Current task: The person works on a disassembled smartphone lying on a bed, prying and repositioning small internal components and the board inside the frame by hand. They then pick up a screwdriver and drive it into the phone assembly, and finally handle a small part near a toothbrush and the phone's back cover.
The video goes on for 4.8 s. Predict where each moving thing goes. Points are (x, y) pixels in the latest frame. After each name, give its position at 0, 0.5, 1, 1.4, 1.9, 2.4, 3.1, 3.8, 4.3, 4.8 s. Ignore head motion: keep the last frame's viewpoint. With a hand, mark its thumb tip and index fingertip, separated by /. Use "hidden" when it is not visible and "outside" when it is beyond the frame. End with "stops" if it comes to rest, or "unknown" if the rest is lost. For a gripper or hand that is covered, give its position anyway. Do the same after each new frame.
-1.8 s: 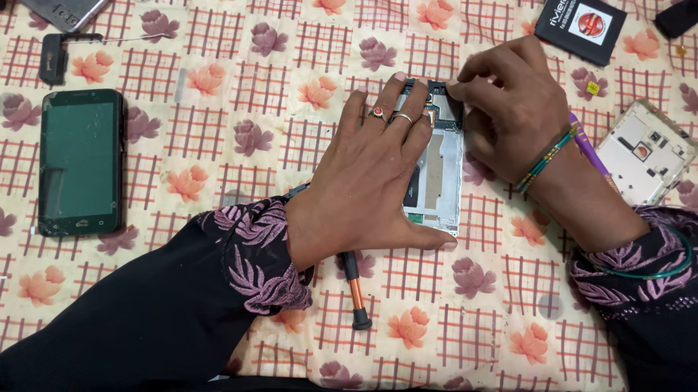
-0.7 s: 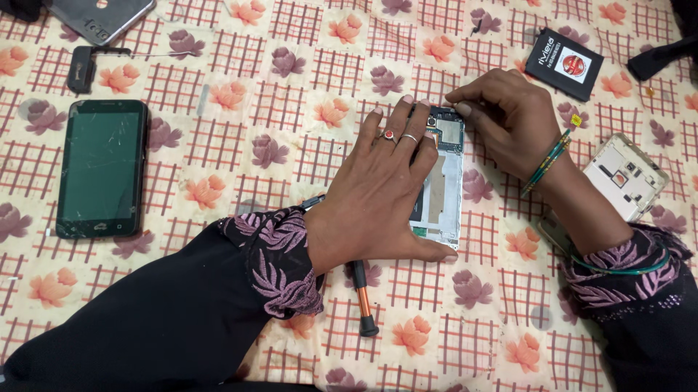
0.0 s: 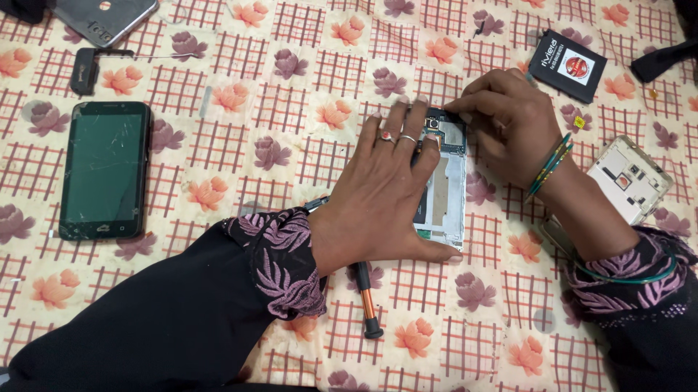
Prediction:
left hand: (451, 255)/(424, 139) (429, 238)/(400, 88) (382, 253)/(407, 94) (384, 252)/(406, 94) (387, 254)/(411, 95) (398, 246)/(407, 97) (401, 246)/(403, 106) (400, 252)/(421, 97) (403, 250)/(406, 105) (401, 250)/(394, 105)
right hand: (475, 121)/(452, 107) (440, 171)/(432, 97) (450, 254)/(433, 102) (452, 251)/(435, 98) (451, 251)/(438, 100) (443, 189)/(437, 95) (422, 190)/(417, 111) (469, 120)/(450, 105) (471, 115)/(460, 109) (473, 109)/(461, 104)

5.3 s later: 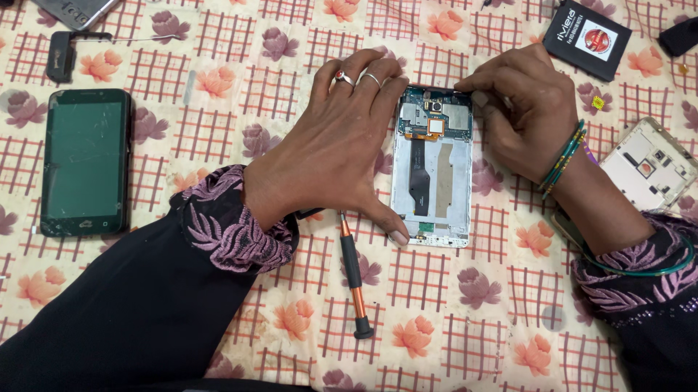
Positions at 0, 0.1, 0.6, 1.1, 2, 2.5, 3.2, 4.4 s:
narrow black plastic cover strip: (436, 91) (436, 92) (437, 93) (439, 95) (438, 95) (435, 90) (447, 76) (434, 88)
left hand: (402, 245)/(394, 81) (402, 245)/(394, 82) (406, 246)/(399, 89) (404, 247)/(400, 84) (397, 241)/(416, 87) (400, 246)/(403, 83) (426, 195)/(398, 57) (370, 108)/(399, 85)
right hand: (488, 96)/(468, 91) (488, 97)/(468, 92) (482, 100)/(467, 91) (493, 103)/(470, 92) (493, 107)/(467, 92) (441, 171)/(446, 95) (481, 81)/(472, 68) (472, 91)/(467, 75)

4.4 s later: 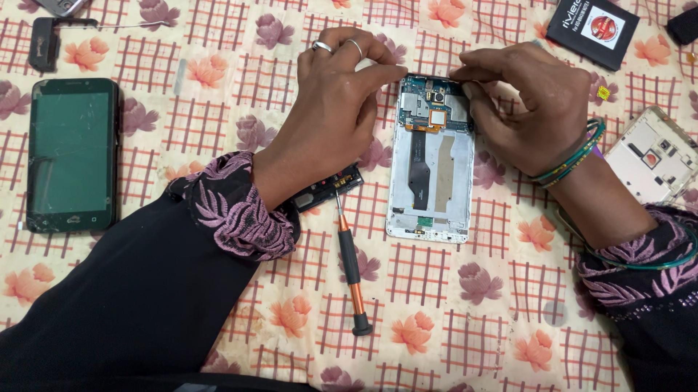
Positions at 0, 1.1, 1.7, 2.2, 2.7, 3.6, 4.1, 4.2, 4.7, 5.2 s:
narrow black plastic cover strip: (434, 78) (434, 82) (436, 83) (436, 85) (447, 85) (447, 86) (444, 77) (445, 76) (443, 80) (437, 92)
left hand: (368, 99)/(398, 75) (381, 96)/(412, 57) (375, 104)/(405, 84) (373, 104)/(406, 73) (382, 103)/(414, 72) (381, 108)/(416, 85) (378, 105)/(407, 83) (378, 109)/(407, 83) (367, 121)/(406, 85) (369, 121)/(398, 97)
right hand: (473, 81)/(469, 65) (469, 86)/(460, 65) (467, 82)/(455, 69) (471, 83)/(467, 67) (503, 94)/(483, 67) (494, 95)/(479, 75) (493, 88)/(484, 75) (486, 84)/(487, 72) (488, 85)/(484, 68) (489, 104)/(472, 82)

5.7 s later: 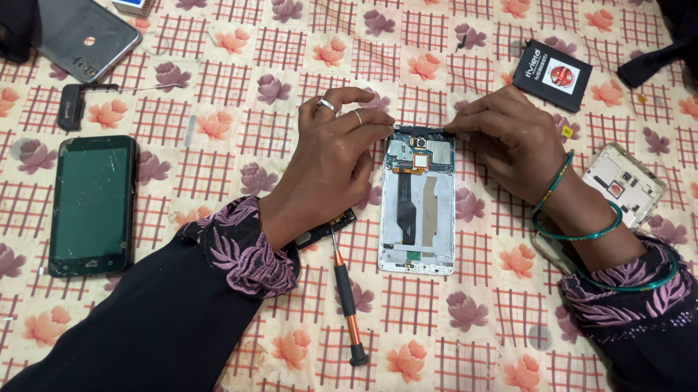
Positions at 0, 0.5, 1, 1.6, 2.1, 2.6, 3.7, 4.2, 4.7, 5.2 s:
left hand: (363, 156)/(388, 133) (367, 153)/(388, 130) (373, 156)/(389, 130) (366, 159)/(387, 141) (364, 148)/(386, 127) (361, 147)/(392, 103) (430, 199)/(417, 135) (439, 231)/(411, 148) (452, 272)/(423, 136) (452, 268)/(423, 139)
right hand: (469, 142)/(450, 125) (466, 139)/(449, 126) (474, 149)/(452, 132) (467, 149)/(451, 134) (439, 164)/(433, 137) (432, 175)/(426, 136) (485, 126)/(457, 96) (492, 119)/(463, 93) (490, 117)/(468, 89) (484, 129)/(462, 89)

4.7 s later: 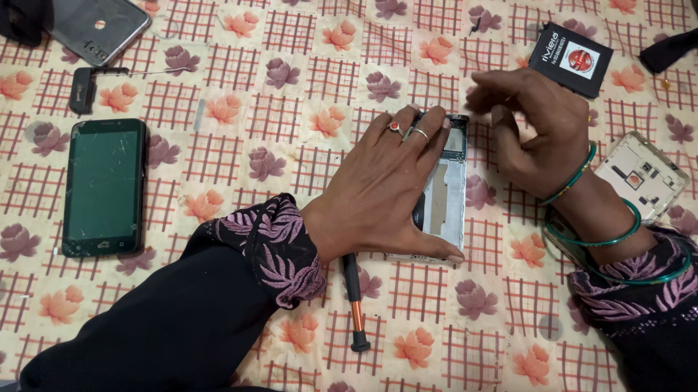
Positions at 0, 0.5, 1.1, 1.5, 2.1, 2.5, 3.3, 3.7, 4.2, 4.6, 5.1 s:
left hand: (460, 262)/(434, 124) (460, 259)/(433, 128) (458, 260)/(424, 126) (458, 261)/(424, 129) (460, 257)/(431, 119) (457, 253)/(430, 121) (435, 250)/(425, 114) (451, 263)/(444, 118) (563, 377)/(577, 262) (564, 378)/(578, 267) (412, 242)/(419, 85)
right hand: (503, 104)/(481, 75) (496, 117)/(475, 76) (490, 116)/(477, 83) (482, 121)/(469, 88) (488, 132)/(462, 95) (498, 116)/(476, 92) (615, 89)/(614, 69) (650, 41)/(649, 29) (597, 7)/(594, 12) unknown

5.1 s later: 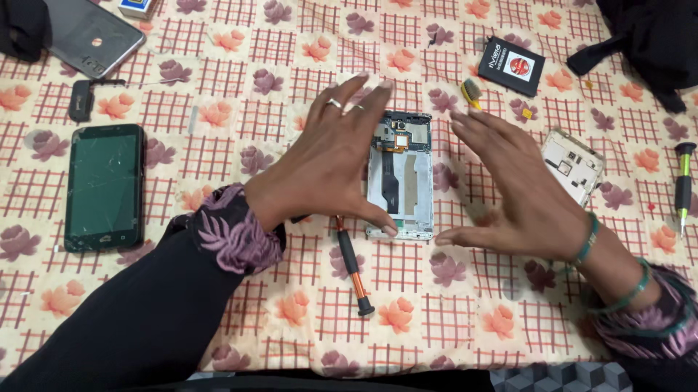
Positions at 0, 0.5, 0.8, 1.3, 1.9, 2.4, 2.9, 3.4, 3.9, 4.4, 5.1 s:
left hand: (392, 235)/(390, 93) (382, 247)/(384, 103) (392, 211)/(384, 93) (387, 110)/(384, 108) (394, 113)/(387, 113) (397, 115)/(392, 113) (398, 114)/(393, 113) (386, 111)/(384, 112) (382, 116)/(390, 113) (384, 114)/(393, 113) (402, 158)/(408, 109)
right hand: (447, 238)/(456, 124) (441, 247)/(436, 114) (441, 159)/(435, 98) (443, 126)/(421, 110) (443, 127)/(425, 113) (441, 123)/(428, 113) (433, 140)/(407, 119) (436, 136)/(406, 120) (439, 137)/(409, 118) (448, 248)/(429, 134) (442, 246)/(428, 132)

